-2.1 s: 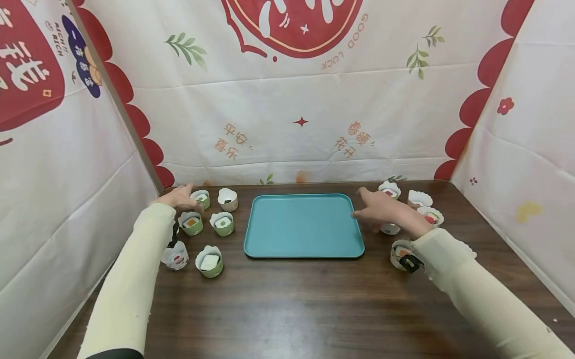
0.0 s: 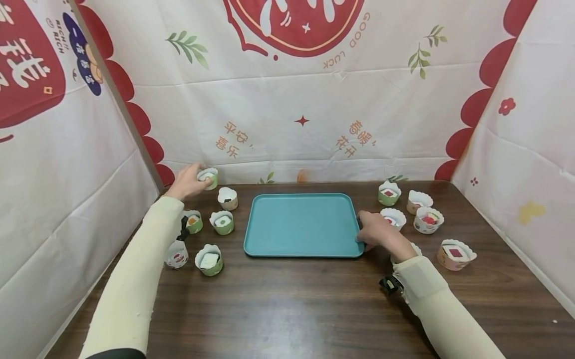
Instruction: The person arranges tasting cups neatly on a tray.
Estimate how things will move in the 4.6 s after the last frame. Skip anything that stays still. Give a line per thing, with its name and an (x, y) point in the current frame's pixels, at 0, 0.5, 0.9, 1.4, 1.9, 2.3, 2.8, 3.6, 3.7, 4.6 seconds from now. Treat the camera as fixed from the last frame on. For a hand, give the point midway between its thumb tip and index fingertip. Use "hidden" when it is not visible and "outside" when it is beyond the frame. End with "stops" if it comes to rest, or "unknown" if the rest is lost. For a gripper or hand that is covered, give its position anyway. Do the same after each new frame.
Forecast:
green paper cup with green-dotted sushi: (208, 178) (224, 172) (240, 176) (256, 185) (264, 193) stops
left hand: (218, 174) (235, 170) (252, 171) (267, 184) (275, 191) (276, 192) (277, 194) (277, 185) (275, 179) (243, 184)

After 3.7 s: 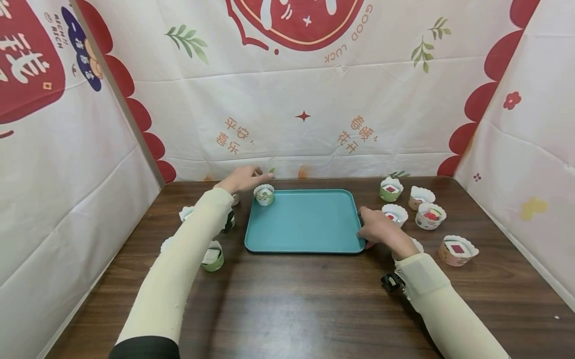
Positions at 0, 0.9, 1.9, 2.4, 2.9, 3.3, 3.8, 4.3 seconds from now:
pale paper cup with black-topped sushi: (235, 198) (235, 198) (231, 194) (229, 193) (233, 182) (237, 175) (244, 168) (257, 169)
left hand: (276, 176) (244, 180) (239, 190) (240, 188) (244, 177) (247, 170) (256, 164) (267, 165)

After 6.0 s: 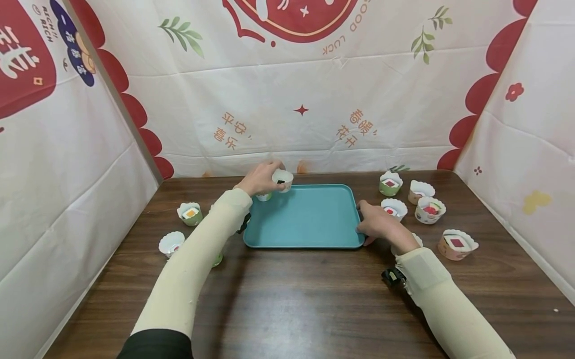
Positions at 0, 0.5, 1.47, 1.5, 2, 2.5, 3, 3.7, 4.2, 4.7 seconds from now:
left hand: (295, 179) (295, 184) (295, 180) (294, 180) (273, 169) (235, 173) (212, 194) (207, 208) stops

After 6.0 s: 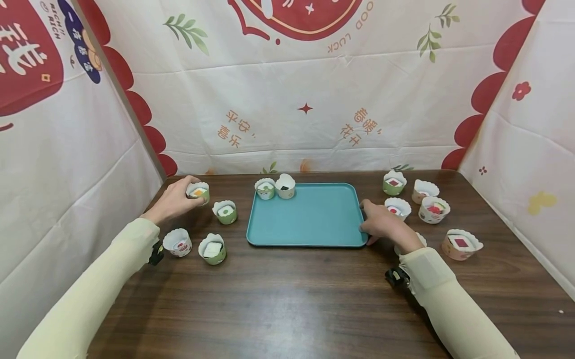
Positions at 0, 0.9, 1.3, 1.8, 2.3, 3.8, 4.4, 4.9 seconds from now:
green paper cup with orange-topped sushi: (199, 192) (215, 181) (223, 176) (239, 168) (260, 166) (305, 171) (311, 180) (310, 186)
left hand: (212, 191) (228, 179) (237, 174) (252, 166) (274, 163) (319, 170) (324, 178) (321, 185)

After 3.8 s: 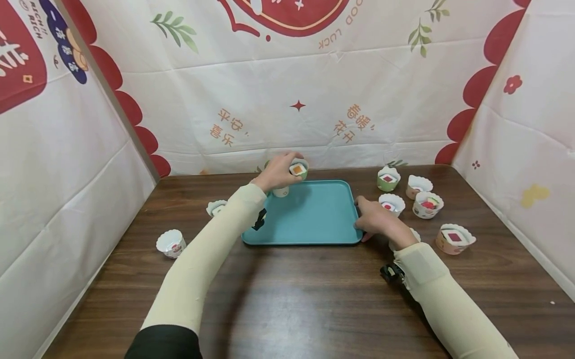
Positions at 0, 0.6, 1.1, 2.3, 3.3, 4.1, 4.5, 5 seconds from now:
green paper cup with orange-topped sushi: (298, 170) (304, 178) (303, 185) stops
left hand: (312, 168) (318, 176) (315, 182) (312, 183) (314, 180) (300, 171) (277, 168) (248, 173)

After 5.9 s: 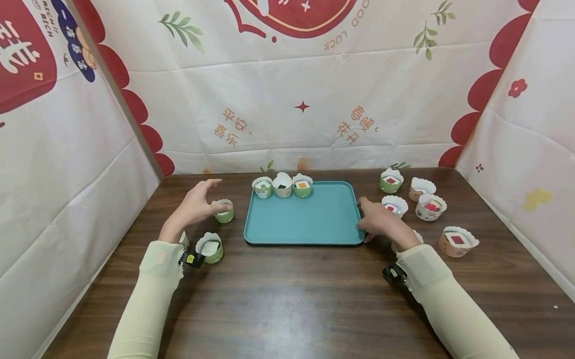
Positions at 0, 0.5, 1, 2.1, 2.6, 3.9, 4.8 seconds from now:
green paper cup with green-centered sushi: (224, 211) (224, 210) (224, 210) (244, 189) (266, 184) (312, 176) (321, 177)
left hand: (235, 194) (238, 205) (236, 206) (258, 185) (281, 181) (327, 173) (335, 174)

